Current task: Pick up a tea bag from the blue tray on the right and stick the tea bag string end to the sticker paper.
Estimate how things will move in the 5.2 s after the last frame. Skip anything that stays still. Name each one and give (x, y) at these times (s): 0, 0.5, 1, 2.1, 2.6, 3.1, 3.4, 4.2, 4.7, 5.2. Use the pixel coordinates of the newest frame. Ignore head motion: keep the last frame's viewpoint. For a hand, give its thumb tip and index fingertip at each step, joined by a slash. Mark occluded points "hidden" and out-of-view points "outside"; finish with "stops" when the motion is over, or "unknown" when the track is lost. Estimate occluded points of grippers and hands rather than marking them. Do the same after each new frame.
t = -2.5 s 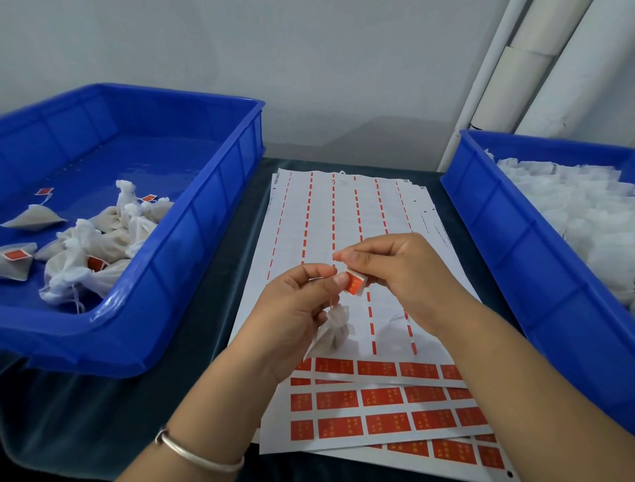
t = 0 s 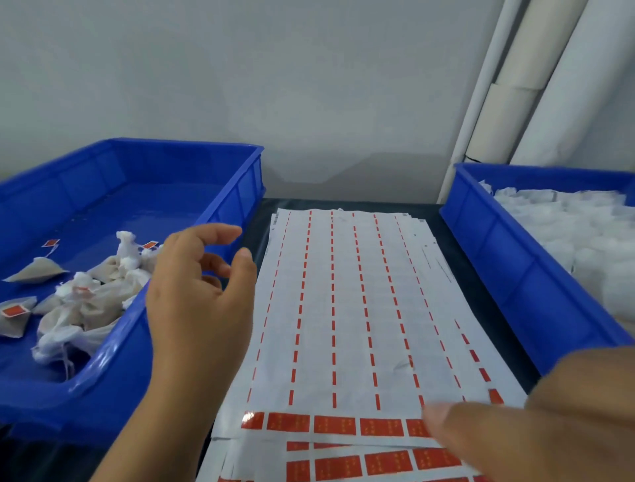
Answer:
white tea bag: hidden hidden hidden (573, 257) (456, 252) (345, 355) (368, 340) (375, 362) (379, 358) (367, 364)
left hand: (246, 248)/(240, 232) (323, 325)/(325, 318) (373, 357)/(368, 353) (364, 379)/(358, 376) (398, 322)/(342, 227) (341, 318)/(344, 314) (336, 319)/(338, 318) (318, 286)/(321, 285) (358, 375)/(355, 379) (353, 330)/(357, 341)

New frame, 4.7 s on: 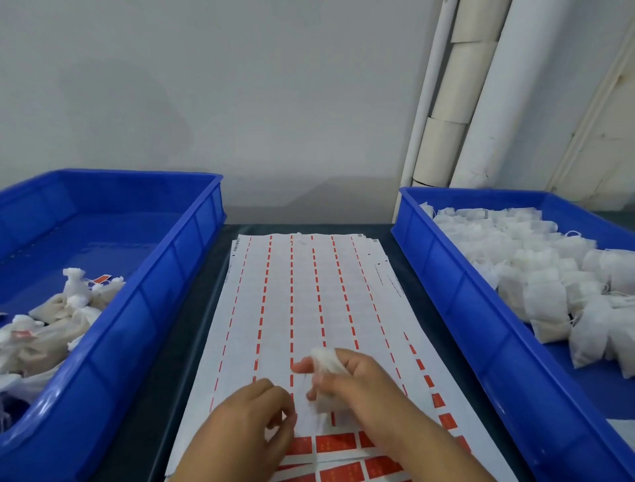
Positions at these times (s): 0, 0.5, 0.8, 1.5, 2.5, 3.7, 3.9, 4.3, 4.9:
white tea bag: (328, 378) (317, 385) (324, 375) (322, 373) (324, 400) (404, 424) (452, 460) outside outside
left hand: (309, 396)/(307, 400) (304, 353)/(307, 363) (301, 340)/(308, 355) (312, 363)/(295, 333) (315, 378)/(314, 377) (373, 374)/(372, 357) (416, 455)/(390, 386) (387, 430)/(379, 389) (372, 404)/(360, 367)
right hand: (308, 372)/(292, 367) (285, 394)/(285, 400) (293, 366)/(297, 367) (298, 364)/(303, 357) (308, 366)/(293, 380) (415, 365)/(398, 373) (432, 374)/(424, 389) (416, 413)/(425, 415) (397, 422)/(392, 417)

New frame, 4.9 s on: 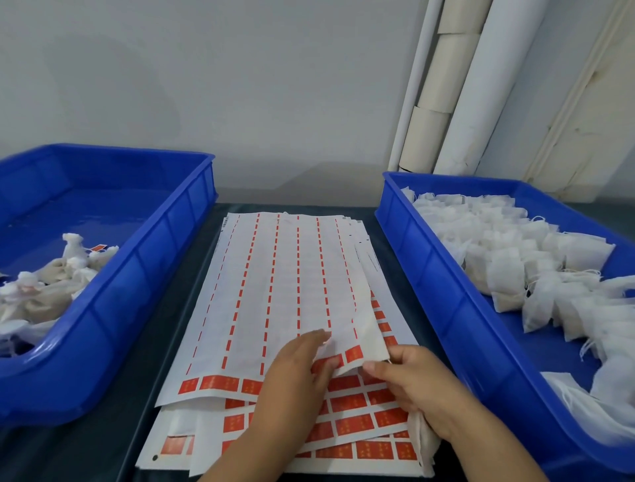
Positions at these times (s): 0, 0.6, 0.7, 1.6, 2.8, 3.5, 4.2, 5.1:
white tea bag: (424, 437) (421, 436) (417, 437) (419, 434) (319, 389) (322, 361) (332, 376) (288, 349)
red sticker tag: (353, 354) (362, 349) (363, 347) (348, 352) (316, 301) (317, 302) (328, 311) (305, 305)
left hand: (342, 353)/(333, 323) (368, 358)/(364, 339) (368, 357)/(365, 342) (350, 341)/(347, 352) (302, 299)/(314, 302) (307, 301)/(323, 306) (318, 307)/(336, 317) (303, 293)/(311, 299)
right hand: (361, 366)/(358, 363) (368, 359)/(358, 359) (366, 359)/(357, 359) (364, 362)/(357, 364) (323, 317)/(320, 312) (321, 288)/(321, 302) (326, 291)/(320, 292) (334, 277)/(325, 267)

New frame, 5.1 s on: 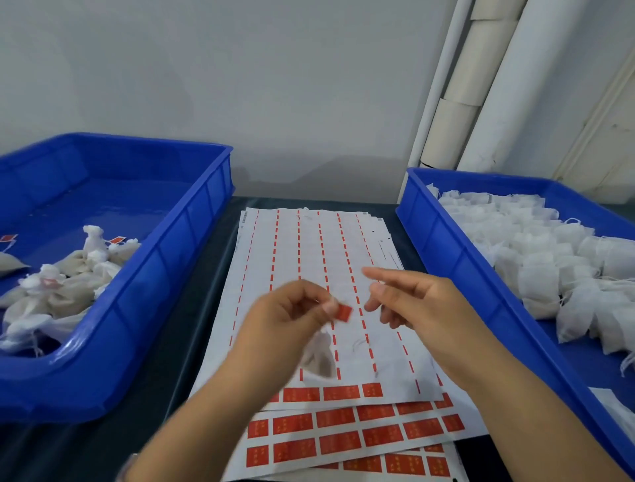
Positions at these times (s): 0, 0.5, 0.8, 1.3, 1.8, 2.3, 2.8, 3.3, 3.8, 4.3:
white tea bag: (319, 356) hidden hidden hidden hidden (50, 261) stops
white tea bag: hidden hidden hidden (497, 265) (414, 222) (312, 339) (324, 348) (338, 357) (348, 334) (334, 348)
red sticker tag: (342, 312) hidden hidden hidden hidden (48, 246) stops
right hand: (368, 281)/(360, 271) (410, 292)/(400, 272) (519, 275)/(502, 269) (479, 253)/(480, 256) (440, 198)/(437, 198) (328, 311)/(321, 317) (316, 319)/(313, 321) (312, 357)/(315, 355) (326, 333)/(319, 314) (304, 355)/(297, 348)

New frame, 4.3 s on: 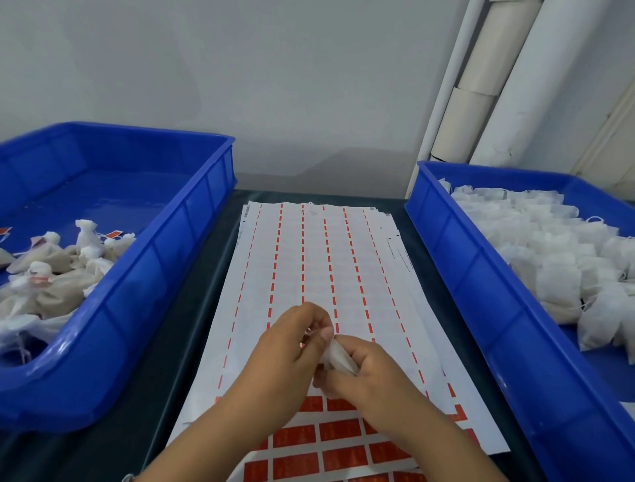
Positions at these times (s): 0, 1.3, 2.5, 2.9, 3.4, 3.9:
white tea bag: (340, 359) (344, 390) (368, 403) (428, 431) outside (408, 462)
red sticker tag: (380, 400) (380, 400) (380, 400) (380, 400) (380, 400) (378, 371)
left hand: (328, 322)/(335, 334) (318, 353)/(325, 346) (357, 302)/(362, 302) (379, 413)/(362, 360) (376, 384)/(365, 359) (382, 377)/(378, 359)
right hand: (307, 365)/(299, 358) (329, 365)/(312, 361) (382, 350)/(359, 357) (416, 368)/(409, 369) (392, 393)/(397, 427) (379, 374)/(371, 379)

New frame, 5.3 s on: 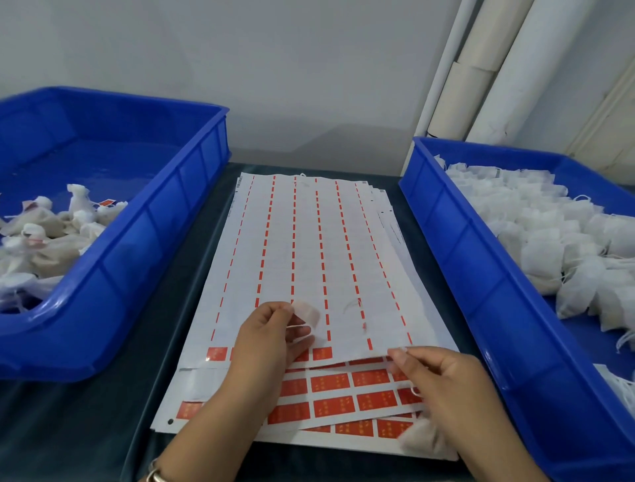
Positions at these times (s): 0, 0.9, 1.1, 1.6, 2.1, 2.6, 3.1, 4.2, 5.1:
white tea bag: (424, 435) (347, 365) (352, 369) (355, 378) (340, 367) (334, 350) (108, 161) hidden hidden
white tea bag: hidden hidden hidden hidden hidden hidden hidden (505, 219) (321, 328)
red sticker tag: (305, 316) (357, 302) (361, 304) (373, 316) (360, 312) (360, 305) (65, 52) hidden hidden
left hand: (293, 306)/(298, 307) (337, 292)/(353, 299) (340, 297)/(356, 303) (358, 309)/(374, 316) (363, 306)/(371, 297) (359, 297)/(363, 303) (69, 59)/(67, 72) (353, 303)/(356, 300) (318, 294)/(324, 290)
right hand: (389, 350)/(386, 364) (360, 282)/(364, 278) (362, 282)/(367, 277) (361, 285)/(366, 285) (358, 309)/(364, 275) (353, 309)/(357, 257) (468, 232)/(461, 216) (514, 198)/(513, 208) (327, 288)/(317, 286)

